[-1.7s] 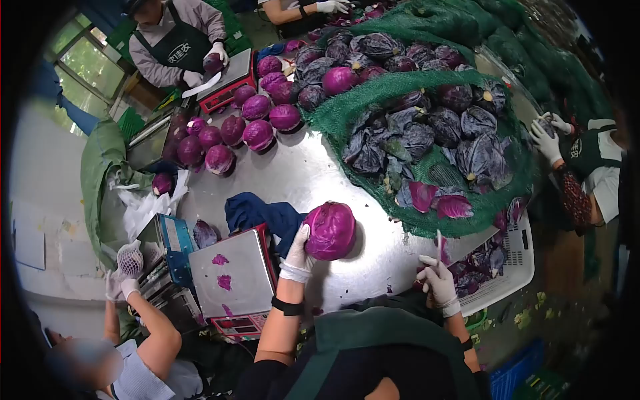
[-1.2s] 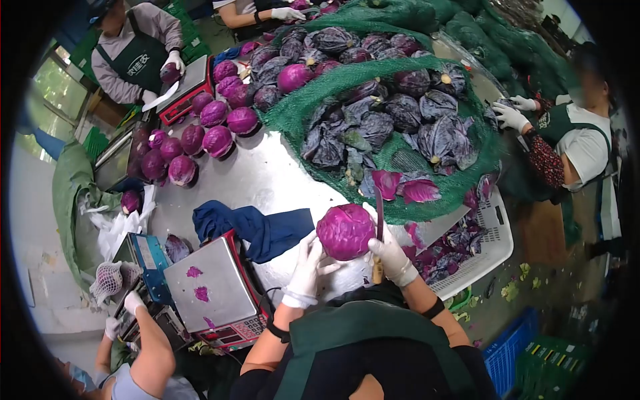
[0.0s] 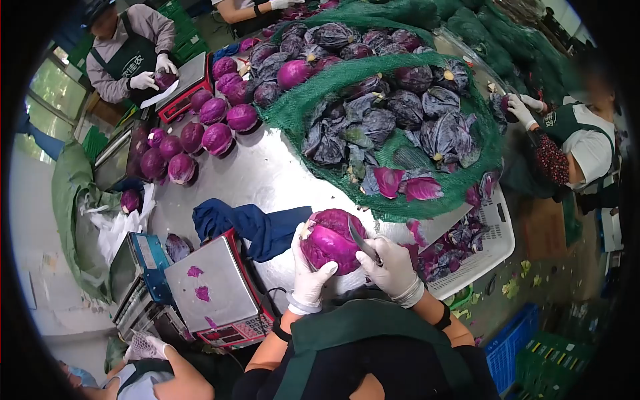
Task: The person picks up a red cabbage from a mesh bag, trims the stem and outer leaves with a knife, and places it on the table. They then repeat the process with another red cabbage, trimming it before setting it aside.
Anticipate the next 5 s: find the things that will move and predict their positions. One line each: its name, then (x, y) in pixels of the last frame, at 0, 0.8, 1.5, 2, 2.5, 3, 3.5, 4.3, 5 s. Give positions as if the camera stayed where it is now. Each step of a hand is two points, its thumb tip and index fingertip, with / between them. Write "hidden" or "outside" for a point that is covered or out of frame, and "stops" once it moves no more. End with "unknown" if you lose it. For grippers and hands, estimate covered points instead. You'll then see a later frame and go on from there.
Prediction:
bright purple cabbage: (332, 242) (365, 234) (323, 227) (329, 236) (346, 250) (344, 253) (340, 258) (348, 241) (358, 246)
knife with wooden handle: (363, 245) (383, 279) (388, 242) (369, 245) (372, 236) (376, 240) (365, 229) (349, 235) (370, 211)
left hand: (337, 263)/(305, 225) (319, 252)/(322, 231) (290, 222)/(320, 214) (289, 240)/(295, 219) (306, 255)/(302, 225) (349, 287)/(331, 233) (345, 295)/(315, 248) (361, 261)/(335, 223) (364, 265)/(342, 225)
right hand: (359, 254)/(366, 247) (391, 220)/(367, 215) (385, 233)/(363, 234) (368, 246)/(350, 237) (385, 244)/(354, 236) (365, 238)/(355, 233) (354, 249)/(352, 226) (357, 246)/(365, 229) (379, 221)/(378, 219)

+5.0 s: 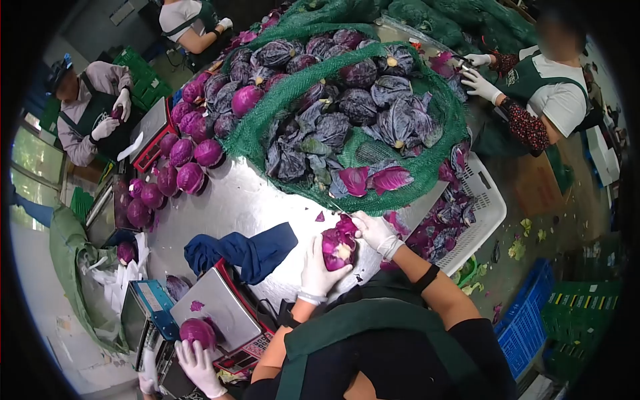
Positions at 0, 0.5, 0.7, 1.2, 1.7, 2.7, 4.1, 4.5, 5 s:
bright purple cabbage: (337, 249) (321, 267) (320, 258) (316, 226) (328, 233) (318, 245) (341, 242) (345, 238) (343, 243)
knife with wooden handle: (342, 213) (347, 206) (339, 201) (337, 217) (327, 226) (378, 224) (339, 231) (337, 227) (350, 218)
left hand: (347, 266)/(317, 233) (331, 292)/(301, 262) (329, 277)/(299, 261) (315, 226)/(291, 215) (343, 246)/(312, 221) (329, 257)/(293, 235) (356, 257)/(331, 228) (354, 255)/(336, 220) (355, 260)/(326, 226)
right hand: (353, 221)/(351, 219) (351, 210)/(348, 210) (345, 209)/(343, 200) (342, 223)/(339, 214) (342, 237)/(345, 214) (374, 209)/(366, 206) (349, 240)/(349, 220) (356, 235)/(352, 223) (359, 233)/(358, 213)

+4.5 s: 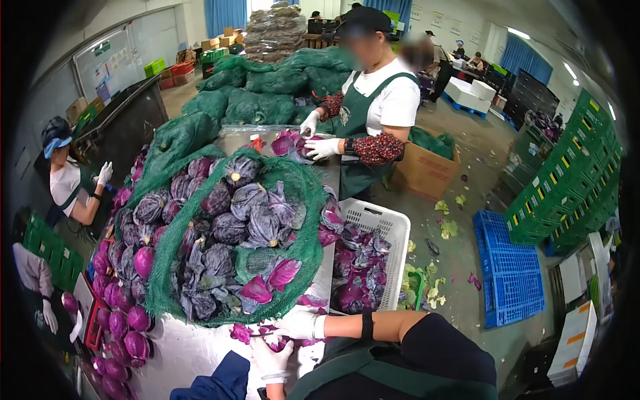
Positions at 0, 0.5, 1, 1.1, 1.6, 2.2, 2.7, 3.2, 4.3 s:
bright purple cabbage: (275, 338) (275, 343) (279, 344) (278, 344) (275, 348) (272, 354) (276, 357) (272, 357) (273, 366)
knife with wooden handle: (264, 333) (268, 322) (276, 332) (274, 332) (289, 318) (272, 307) (271, 343) (265, 344) (264, 317)
left hand: (291, 345)/(259, 329) (294, 349)/(255, 337) (297, 349)/(259, 336) (296, 349)/(258, 336) (294, 358)/(255, 341) (290, 366)/(253, 353) (292, 366)/(257, 351) (291, 362)/(261, 352) (291, 372)/(255, 360)
right hand: (281, 331)/(274, 323) (281, 329)/(271, 314) (281, 336)/(276, 326) (282, 335)/(277, 326) (281, 309)/(284, 322) (278, 318)/(274, 303) (288, 348)/(284, 343) (278, 349)/(276, 340) (277, 326)/(278, 318)

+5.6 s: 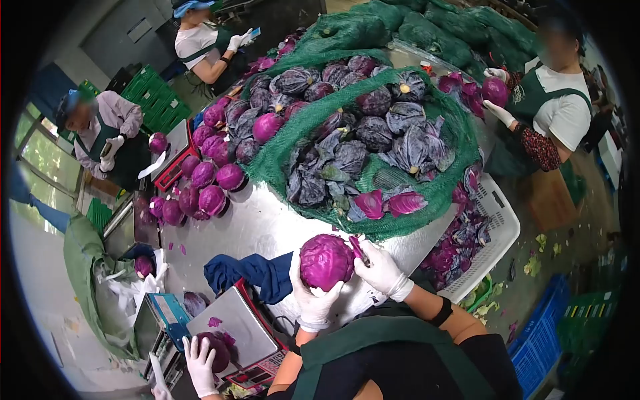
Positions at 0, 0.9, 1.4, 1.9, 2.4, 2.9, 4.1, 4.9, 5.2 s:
bright purple cabbage: (326, 262) (312, 271) (353, 282) (361, 270) (333, 247) (328, 251) (317, 250) (296, 252) (298, 246)
knife with wooden handle: (358, 250) (363, 243) (366, 239) (391, 284) (389, 242) (380, 243) (358, 235) (362, 245) (345, 241)
left hand: (346, 285)/(299, 254) (311, 278)/(320, 261) (341, 262)/(322, 231) (354, 264)/(322, 233) (307, 246)/(327, 229) (289, 257)/(316, 238) (335, 268)/(284, 249) (310, 262)/(285, 244) (287, 256)/(304, 241)
right hand: (358, 256)/(355, 239) (364, 261)/(357, 240) (355, 269)/(360, 263) (366, 283)/(361, 270) (374, 258)/(371, 232) (368, 258)/(371, 254) (353, 251)/(347, 224) (354, 253)/(349, 241) (343, 264)/(340, 249)

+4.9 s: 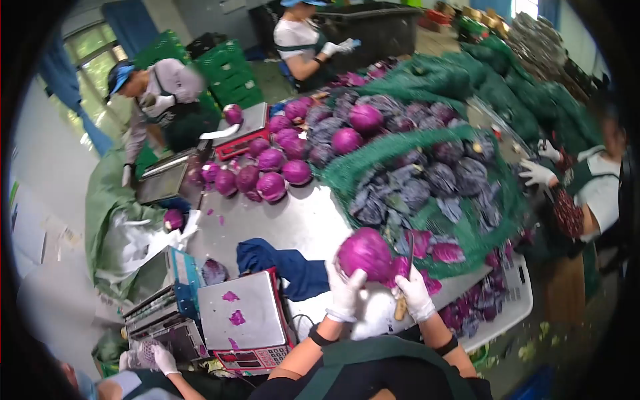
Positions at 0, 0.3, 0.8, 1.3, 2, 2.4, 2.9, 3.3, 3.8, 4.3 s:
bright purple cabbage: (364, 256) (356, 254) (307, 242) (237, 240) stops
knife with wooden handle: (407, 272) (396, 263) hidden hidden (437, 290) (458, 274) (448, 278) (464, 272) (485, 264) (417, 289)
dark leafy red cabbage: (369, 210) (369, 210) (369, 210) (369, 210) (370, 216) (413, 244) (398, 282) (396, 280) (388, 286) (400, 280)
left hand: (364, 271)/(343, 248) (337, 261)/(355, 253) (290, 249)/(308, 241) (368, 227)/(361, 208) (375, 228)/(356, 202) (400, 248)/(402, 239) (390, 280)/(386, 277) (399, 302)/(388, 266) (391, 301)/(372, 269) (406, 300)/(391, 270)
right hand: (398, 277)/(396, 266) (388, 282)/(390, 269) (425, 291)/(426, 280) (442, 290)/(453, 270) (439, 303)/(444, 286) (438, 291)/(455, 264) (438, 280)/(442, 276) (419, 290)/(424, 283) (466, 274)/(475, 260) (415, 301)/(417, 300)

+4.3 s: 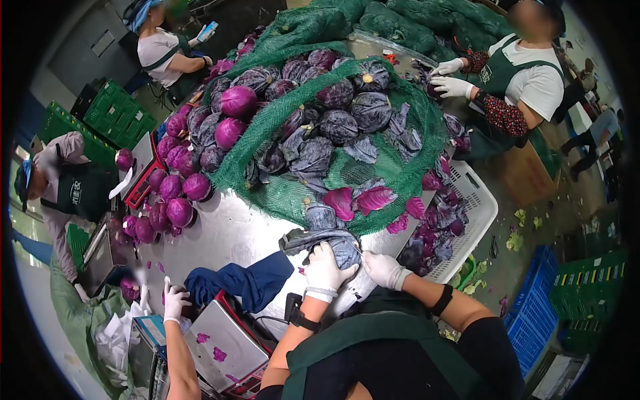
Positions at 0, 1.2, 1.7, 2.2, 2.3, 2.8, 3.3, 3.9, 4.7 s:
knife with wooden handle: (361, 250) (341, 248) (337, 247) (446, 249) (447, 232) (331, 245) (386, 232) (336, 250) (360, 226)
dark leafy red cabbage: (338, 250) (324, 268) (325, 266) (321, 290) (319, 284) (307, 261) (312, 274) (336, 260) (345, 261)
left hand: (354, 267)/(323, 245) (330, 276)/(305, 263) (336, 270)/(314, 257) (323, 291)/(306, 274) (309, 281)/(305, 273) (294, 278)/(284, 253) (286, 269)/(307, 264) (352, 271)/(320, 245) (353, 272)/(332, 240)
right hand: (365, 262)/(368, 260) (351, 261)/(342, 239) (352, 261)/(342, 240) (442, 235)/(447, 223) (437, 242)/(439, 231) (321, 262)/(316, 240) (392, 245)/(385, 234) (345, 263)/(349, 243) (363, 234)/(359, 231)

